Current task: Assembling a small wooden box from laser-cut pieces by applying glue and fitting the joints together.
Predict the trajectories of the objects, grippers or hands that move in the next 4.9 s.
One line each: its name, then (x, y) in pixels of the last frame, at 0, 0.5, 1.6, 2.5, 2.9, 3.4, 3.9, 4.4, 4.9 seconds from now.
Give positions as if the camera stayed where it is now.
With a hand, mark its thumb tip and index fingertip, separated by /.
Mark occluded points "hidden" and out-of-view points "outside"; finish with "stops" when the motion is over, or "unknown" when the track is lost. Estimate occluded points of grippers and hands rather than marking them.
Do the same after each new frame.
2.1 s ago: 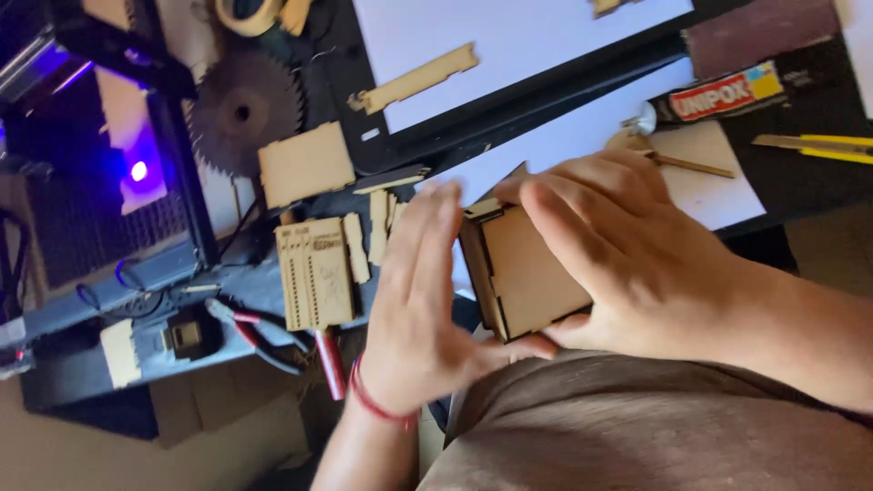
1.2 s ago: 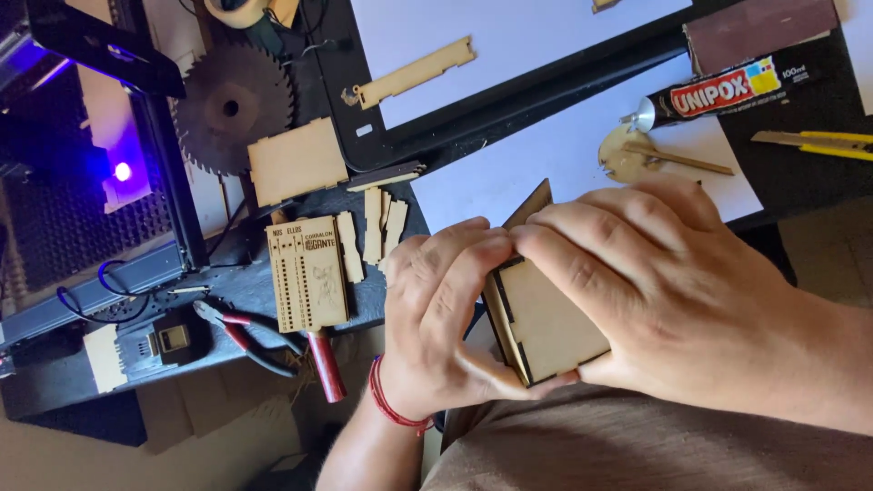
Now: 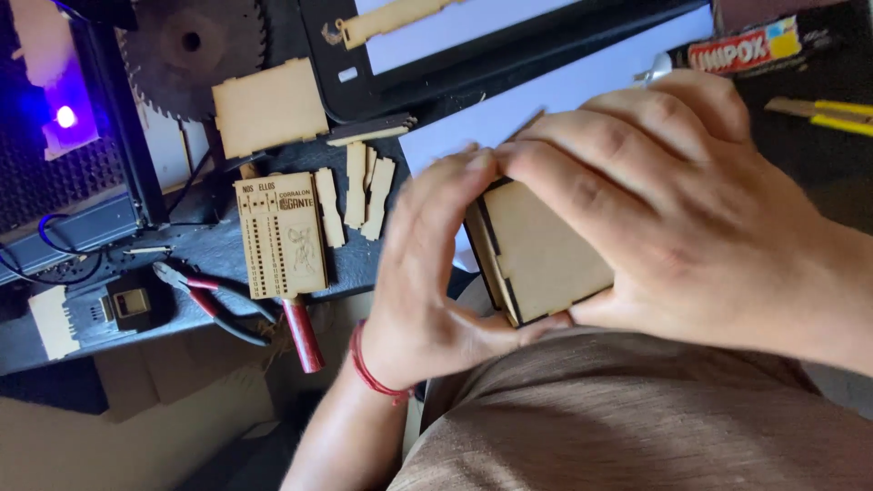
engraved wooden box with hinged lid: (539, 248) (614, 155) (575, 302) outside (670, 463) (654, 433) (627, 405) (620, 392) outside
left hand: (569, 333)/(483, 166) (589, 346)/(578, 166) (638, 459)/(517, 195) outside/(603, 433) outside/(554, 401) outside/(575, 367) (591, 471)/(515, 360) outside/(513, 352) outside/(589, 474)
right hand: (513, 309)/(521, 149) (774, 94)/(526, 71) (575, 391)/(580, 195) outside/(660, 405) outside/(820, 422) outside/(746, 396) outside/(760, 344) (723, 456)/(744, 365) (803, 466)/(730, 408)

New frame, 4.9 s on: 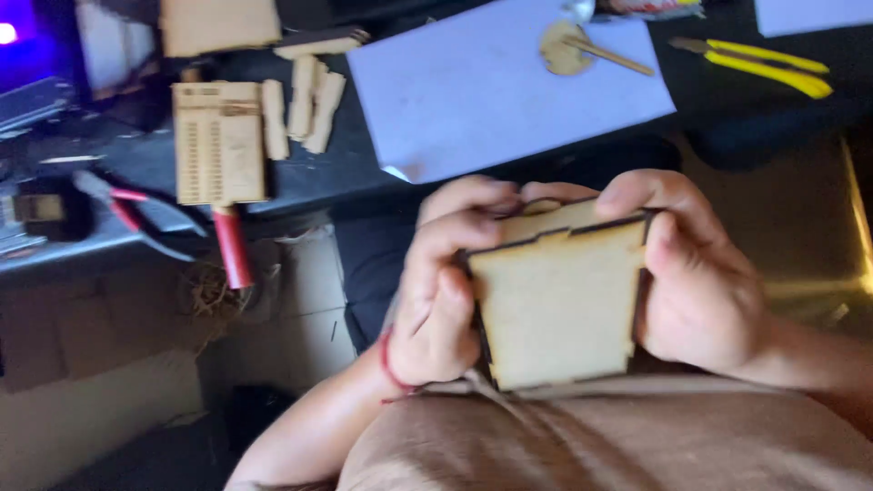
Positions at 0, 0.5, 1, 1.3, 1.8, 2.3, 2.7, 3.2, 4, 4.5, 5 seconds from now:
engraved wooden box with hinged lid: (559, 297) (548, 325) (536, 328) (542, 340) (538, 339) (558, 324) (560, 303) (590, 210) (538, 248) (575, 199) (565, 233)
left hand: (450, 279)/(485, 241) (454, 270)/(493, 275) (464, 306)/(469, 281) (496, 309)/(475, 300) (521, 309)/(479, 313) (488, 299)/(510, 235) (508, 303)/(488, 207) (531, 337)/(457, 189) (555, 363)/(469, 174) (579, 325)/(516, 153) (404, 105)/(401, 108)
right hand: (667, 236)/(616, 212) (653, 239)/(603, 262) (594, 287)/(556, 268) (564, 304)/(567, 289) (607, 298)/(554, 280) (575, 286)/(596, 283) (619, 263)/(590, 228) (686, 244)/(723, 193) (594, 225)/(547, 176) (669, 145)/(523, 137) (635, 154)/(479, 192)

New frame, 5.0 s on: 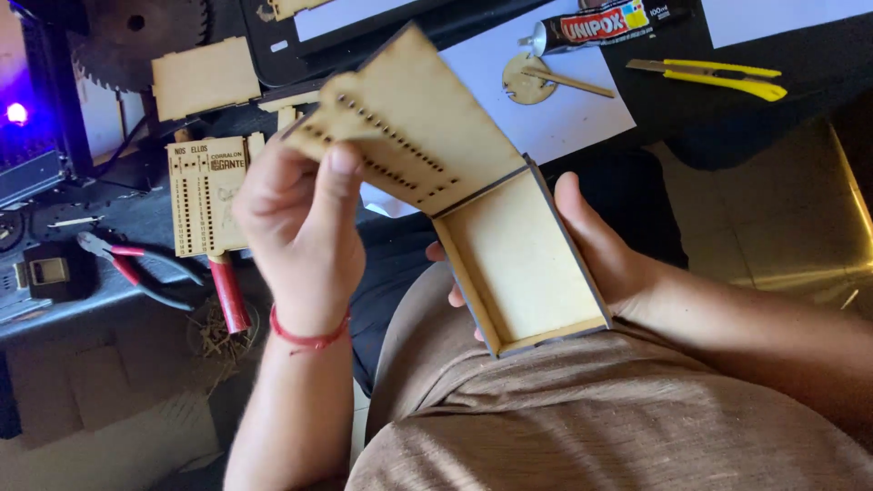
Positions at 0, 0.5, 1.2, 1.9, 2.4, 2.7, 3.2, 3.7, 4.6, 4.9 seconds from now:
engraved wooden box with hinged lid: (516, 256) (533, 245) (536, 230) (546, 210) (526, 200) (535, 204) (534, 214) (530, 188) (529, 289) (514, 224)
left hand: (344, 157)/(347, 156) (409, 232)/(428, 213) (445, 260)/(438, 200) (541, 328)/(515, 206) (526, 289)/(516, 211) (537, 281)/(526, 205) (531, 274)/(523, 207) (528, 347)/(413, 163) (452, 249)/(381, 172) (404, 231)/(417, 186)
right hand: (572, 177)/(439, 221) (580, 166)/(454, 207) (594, 147)/(467, 169) (618, 138)/(484, 163) (618, 182)/(474, 192) (628, 185)/(494, 193) (618, 184)/(502, 198) (634, 207)/(488, 199) (603, 212)/(479, 201) (612, 222)/(479, 214)

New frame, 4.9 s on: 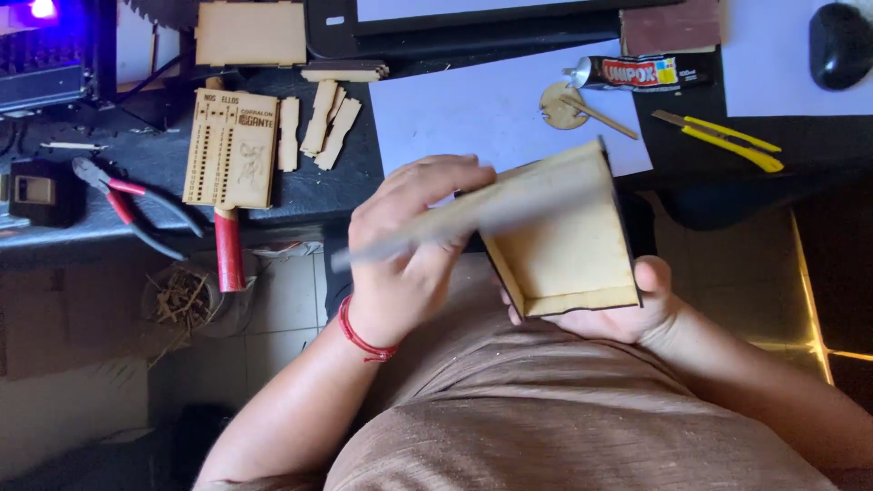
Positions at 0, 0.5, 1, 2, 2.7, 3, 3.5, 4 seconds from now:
engraved wooden box with hinged lid: (559, 235) (541, 237) (546, 237) (538, 252) (541, 248) (541, 250) (547, 244) (540, 246)
left hand: (473, 216)/(484, 179) (424, 141)/(458, 142) (425, 129)/(434, 164) (453, 142)/(479, 143) (413, 173)/(426, 159) (429, 165)/(442, 160) (497, 221)/(510, 178) (427, 161)/(424, 200)
right hand: (644, 251)/(511, 224) (653, 268)/(503, 249) (651, 253)/(499, 264) (622, 207)/(537, 224) (598, 214)/(521, 230) (599, 214)/(523, 230) (632, 247)/(490, 270) (632, 256)/(493, 267)

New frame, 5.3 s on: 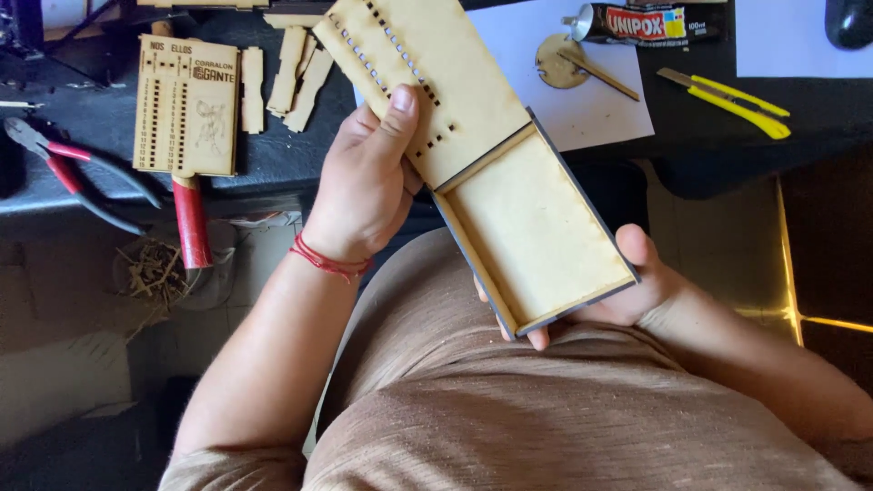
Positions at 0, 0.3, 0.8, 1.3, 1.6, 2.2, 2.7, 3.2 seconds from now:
engraved wooden box with hinged lid: (535, 222) (535, 217) (534, 218) (549, 253) (584, 292) (544, 257) (629, 154) (582, 161)
left hand: (405, 97)/(428, 103) (416, 110)/(409, 147) (429, 145)/(436, 153) (486, 261)/(517, 250) (472, 268)/(466, 263) (518, 320)/(525, 222) (570, 348)/(585, 271) (523, 269)/(466, 110)
right hand: (633, 234)/(484, 242) (637, 229)/(480, 246) (639, 258)/(496, 211) (564, 353)/(524, 198) (555, 331)/(576, 201) (521, 283)/(559, 206) (624, 261)/(541, 174) (616, 225)/(545, 180)

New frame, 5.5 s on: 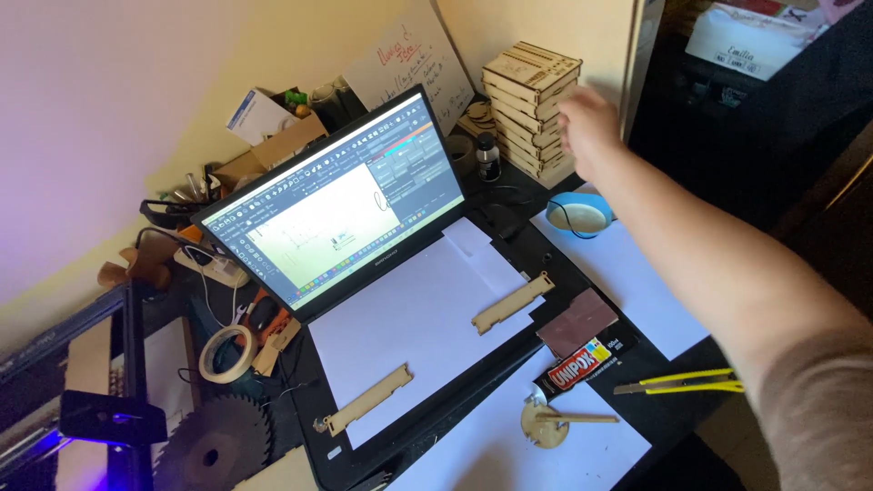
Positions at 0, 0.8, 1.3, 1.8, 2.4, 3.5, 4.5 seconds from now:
plain rectangular wooden panel: (280, 476) (280, 476) (280, 476) (280, 476) (280, 476) (280, 476) outside
right hand: (564, 110)/(568, 86) outside outside outside outside outside outside

